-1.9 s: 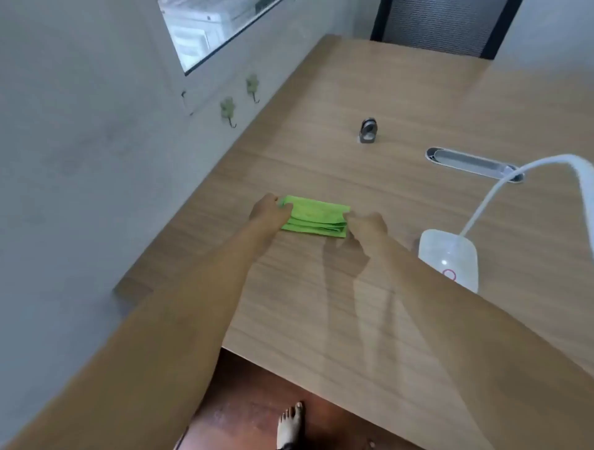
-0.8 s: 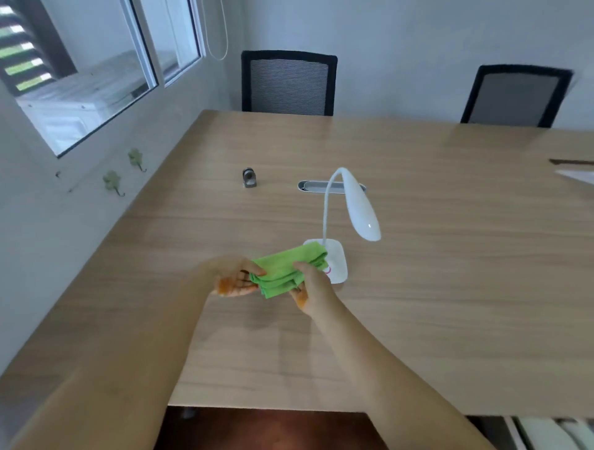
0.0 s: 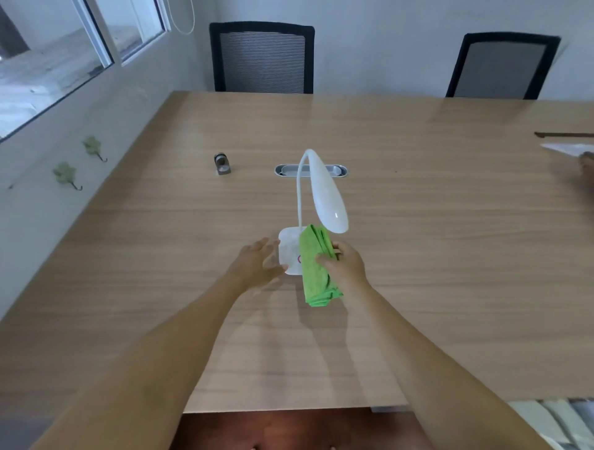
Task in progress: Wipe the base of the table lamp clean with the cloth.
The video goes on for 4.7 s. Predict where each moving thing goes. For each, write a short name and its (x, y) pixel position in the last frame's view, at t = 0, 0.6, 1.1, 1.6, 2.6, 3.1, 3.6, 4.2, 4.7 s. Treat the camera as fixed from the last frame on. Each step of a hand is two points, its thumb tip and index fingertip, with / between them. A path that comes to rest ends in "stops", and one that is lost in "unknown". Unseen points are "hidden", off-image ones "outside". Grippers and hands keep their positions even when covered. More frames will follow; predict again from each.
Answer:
green folded cloth: (318, 266) (319, 259) (323, 254) (336, 255) (298, 239) (301, 249) (294, 258) (287, 278) (307, 255)
left hand: (285, 265)/(276, 238) (287, 269)/(281, 244) (287, 267)/(280, 240) (286, 268)/(282, 242) (282, 272)/(278, 246) (265, 242)/(281, 231) (270, 247)/(282, 237) (278, 246)/(283, 237) (278, 251)/(284, 234)
right hand: (318, 256)/(322, 248) (323, 253)/(321, 247) (326, 247)/(327, 245) (344, 243)/(341, 242) (317, 248)/(301, 234) (325, 266)/(305, 253) (313, 290)/(296, 273) (309, 296)/(293, 284) (326, 272)/(310, 261)

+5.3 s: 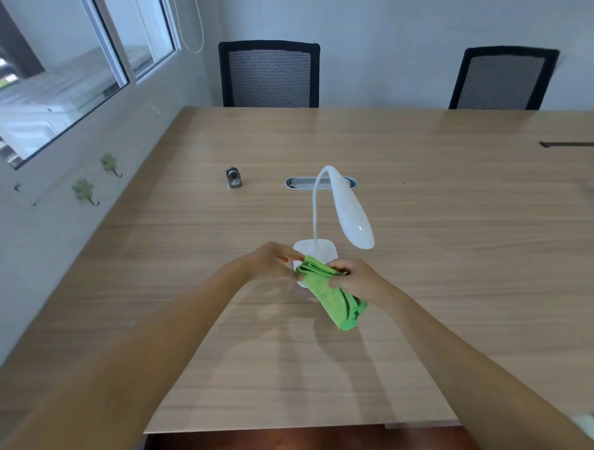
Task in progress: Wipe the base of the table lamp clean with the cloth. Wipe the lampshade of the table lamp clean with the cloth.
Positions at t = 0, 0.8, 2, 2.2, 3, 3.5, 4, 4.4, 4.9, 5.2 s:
green folded cloth: (331, 292) (287, 273) (297, 248) (286, 249) (302, 239) (301, 241) (300, 240) (266, 259) (277, 287) (309, 298)
left hand: (301, 278)/(305, 259) (281, 273)/(271, 274) (287, 275)/(291, 246) (277, 273)/(286, 249) (296, 257)/(294, 247) (293, 259)/(297, 252) (290, 259)/(292, 250) (262, 248)/(265, 249) (267, 269)/(271, 263) (282, 283)/(289, 279)
right hand: (333, 285)/(317, 276) (321, 264)/(319, 252) (335, 286)/(323, 262) (336, 285)/(322, 262) (336, 284)/(323, 261) (335, 285)/(323, 261) (335, 284)/(323, 261) (332, 281)/(323, 259) (297, 288)/(302, 281) (327, 308)/(329, 296)

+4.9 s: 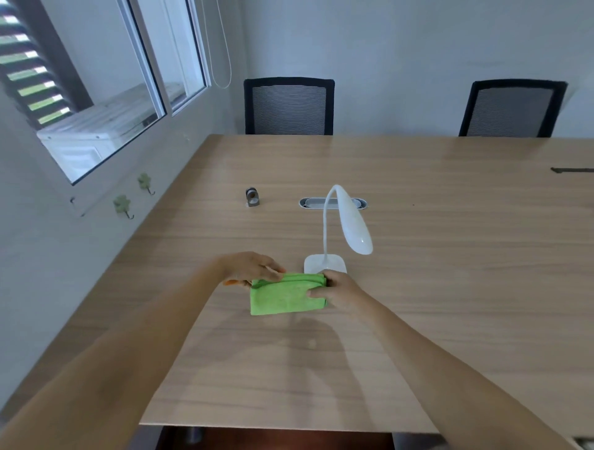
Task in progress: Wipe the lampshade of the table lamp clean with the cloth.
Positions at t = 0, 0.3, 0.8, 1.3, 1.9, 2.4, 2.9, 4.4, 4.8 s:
green folded cloth: (288, 294) (318, 306) (381, 324) (380, 184) (382, 243) (345, 263) (344, 213) (374, 268) (376, 305)
left hand: (280, 277)/(284, 273) (293, 290)/(299, 287) (316, 228)/(317, 236) (352, 182)/(349, 186) (344, 184)/(346, 186) (344, 183)/(347, 188) (346, 189)/(348, 193) (341, 184)/(347, 191) (319, 207)/(321, 206)
right hand: (306, 296)/(312, 290) (334, 315)/(336, 304) (380, 316)/(377, 313) (405, 200)/(379, 170) (408, 234)/(374, 225) (386, 270)/(344, 266) (384, 233)/(350, 210) (410, 285)/(384, 265) (390, 302)/(374, 287)

